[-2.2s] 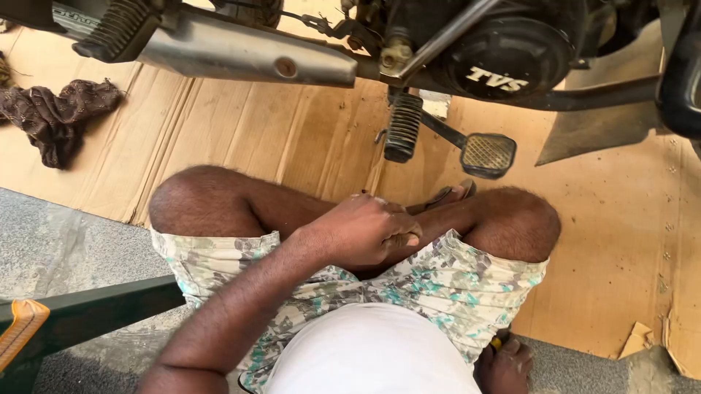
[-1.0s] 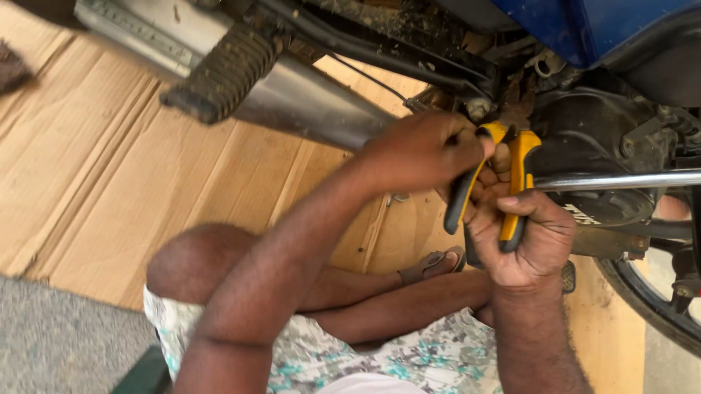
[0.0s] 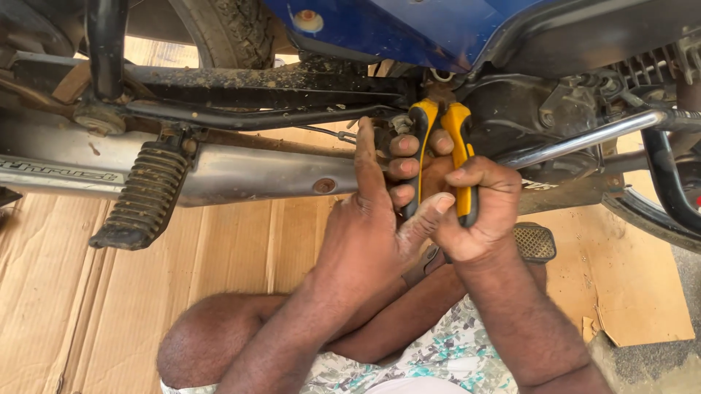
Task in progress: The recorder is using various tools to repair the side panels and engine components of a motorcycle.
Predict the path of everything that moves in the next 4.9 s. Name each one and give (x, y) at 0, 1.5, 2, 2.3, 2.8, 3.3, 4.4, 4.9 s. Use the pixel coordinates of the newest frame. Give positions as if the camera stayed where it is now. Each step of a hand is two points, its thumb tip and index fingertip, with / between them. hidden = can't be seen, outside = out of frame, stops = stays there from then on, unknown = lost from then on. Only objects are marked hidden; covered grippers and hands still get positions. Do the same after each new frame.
yellow and black pliers: (440, 131) (440, 134) (451, 147) (458, 140) (414, 129) (451, 148) (456, 152) (417, 127)
left hand: (448, 207)/(358, 127) (255, 198)/(269, 132) (322, 161)/(318, 131) (355, 161)/(341, 138) (321, 155)/(325, 145) (305, 156)/(310, 147) stops
right hand: (458, 176)/(448, 146) (445, 169)/(447, 139) (485, 194)/(445, 152) (480, 186)/(471, 157) (385, 156)/(390, 136) (474, 184)/(447, 144) (479, 195)/(462, 168) (390, 151)/(399, 139)

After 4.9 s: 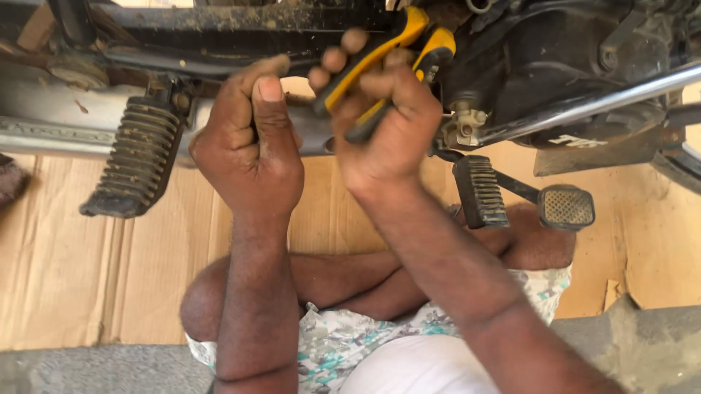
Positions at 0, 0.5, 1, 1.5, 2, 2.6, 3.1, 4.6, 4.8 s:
yellow and black pliers: (407, 55) (455, 273) (457, 281) (435, 267) (429, 261) (444, 261) (447, 281) (484, 103) (485, 94)
left hand: (270, 85)/(283, 77) (469, 72)/(456, 38) (471, 1)/outside (482, 11)/outside (493, 2)/outside (473, 17)/(485, 3) (475, 19)/outside (347, 220)/(344, 215) (345, 226)/(342, 218)
right hand: (376, 86)/(387, 72) (477, 329)/(445, 292) (475, 322)/(445, 291) (446, 301)/(428, 278) (443, 296)/(423, 275) (455, 290)/(434, 269) (475, 324)/(439, 293) (511, 161)/(474, 112) (499, 151)/(482, 116)

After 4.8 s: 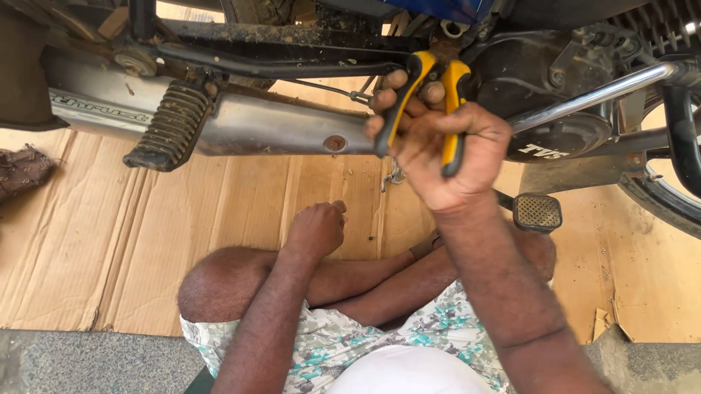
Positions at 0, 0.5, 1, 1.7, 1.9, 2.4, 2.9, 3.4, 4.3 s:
yellow and black pliers: (436, 83) (388, 69) (440, 83) (432, 76) (422, 72) (359, 44) (402, 67) (430, 63) (432, 56)
right hand: (447, 124)/(435, 98) (371, 94)/(379, 75) (476, 125)/(434, 91) (458, 113)/(407, 83) (437, 109)/(393, 76) (341, 60)/(332, 26) (417, 97)/(383, 60) (447, 107)/(412, 68) (431, 90)/(395, 59)

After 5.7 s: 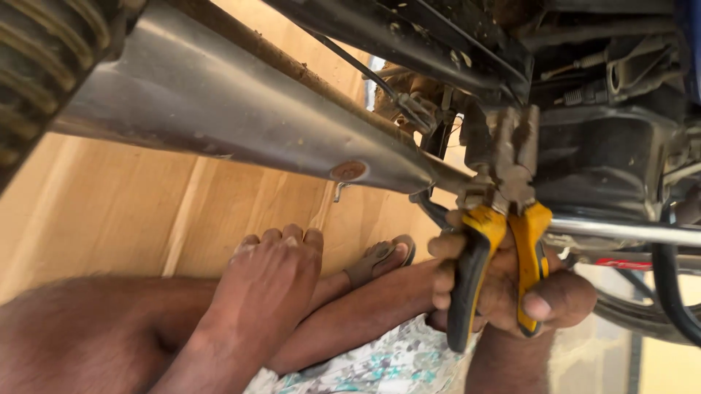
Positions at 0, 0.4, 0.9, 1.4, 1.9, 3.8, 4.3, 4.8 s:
yellow and black pliers: (506, 224) (659, 274) (596, 311) (488, 387) (427, 340) (430, 375) stops
left hand: (342, 278)/(307, 251) (327, 265)/(316, 236) (562, 159)/(552, 114) (619, 119)/(616, 120) (592, 106)/(616, 116) unknown
right hand: (539, 302)/(461, 212) (645, 289)/(629, 292) (617, 385)/(643, 346) outside (444, 368)/(434, 338) (446, 241)/(437, 239) (395, 306)/(400, 301) (385, 377)/(384, 383)

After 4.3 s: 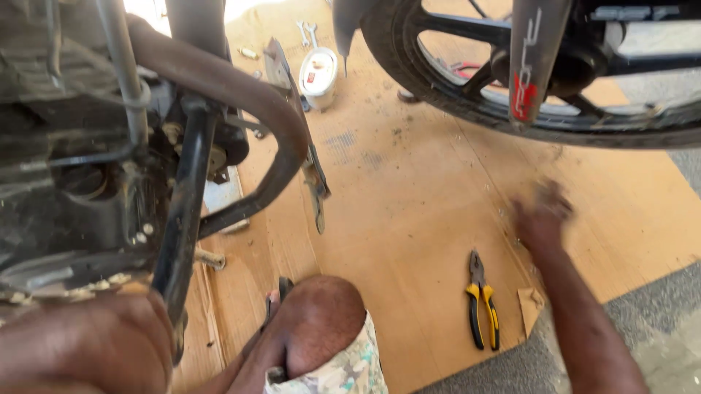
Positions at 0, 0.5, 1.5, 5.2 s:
right hand: (518, 200)/(536, 184) (618, 298)/(637, 306) (634, 351)/(647, 371) unknown

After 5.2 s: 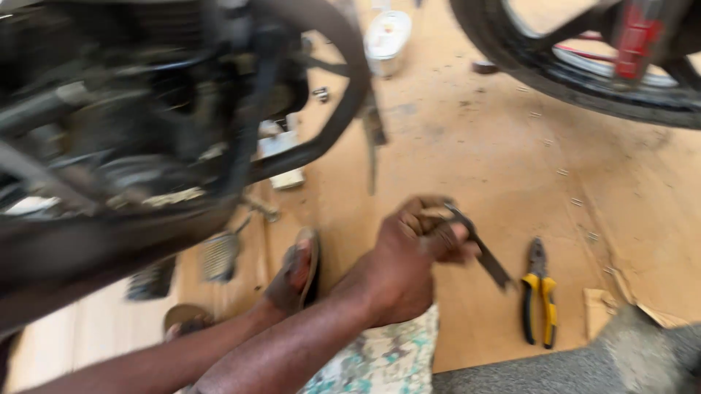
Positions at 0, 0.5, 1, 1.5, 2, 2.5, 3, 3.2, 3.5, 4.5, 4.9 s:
flat metal wrench: (478, 246) (291, 380) (118, 329) (52, 278) (27, 217) (30, 202) (6, 203) (7, 202) outside (29, 186) (19, 179)
left hand: (453, 223)/(448, 201) (287, 361)/(292, 347) (59, 294)/(86, 287) (3, 268)/(43, 262) (186, 294)/(193, 285) (268, 307)/(271, 298) (270, 323)/(279, 305) (264, 325)/(276, 308) (281, 317)/(285, 309) outside outside

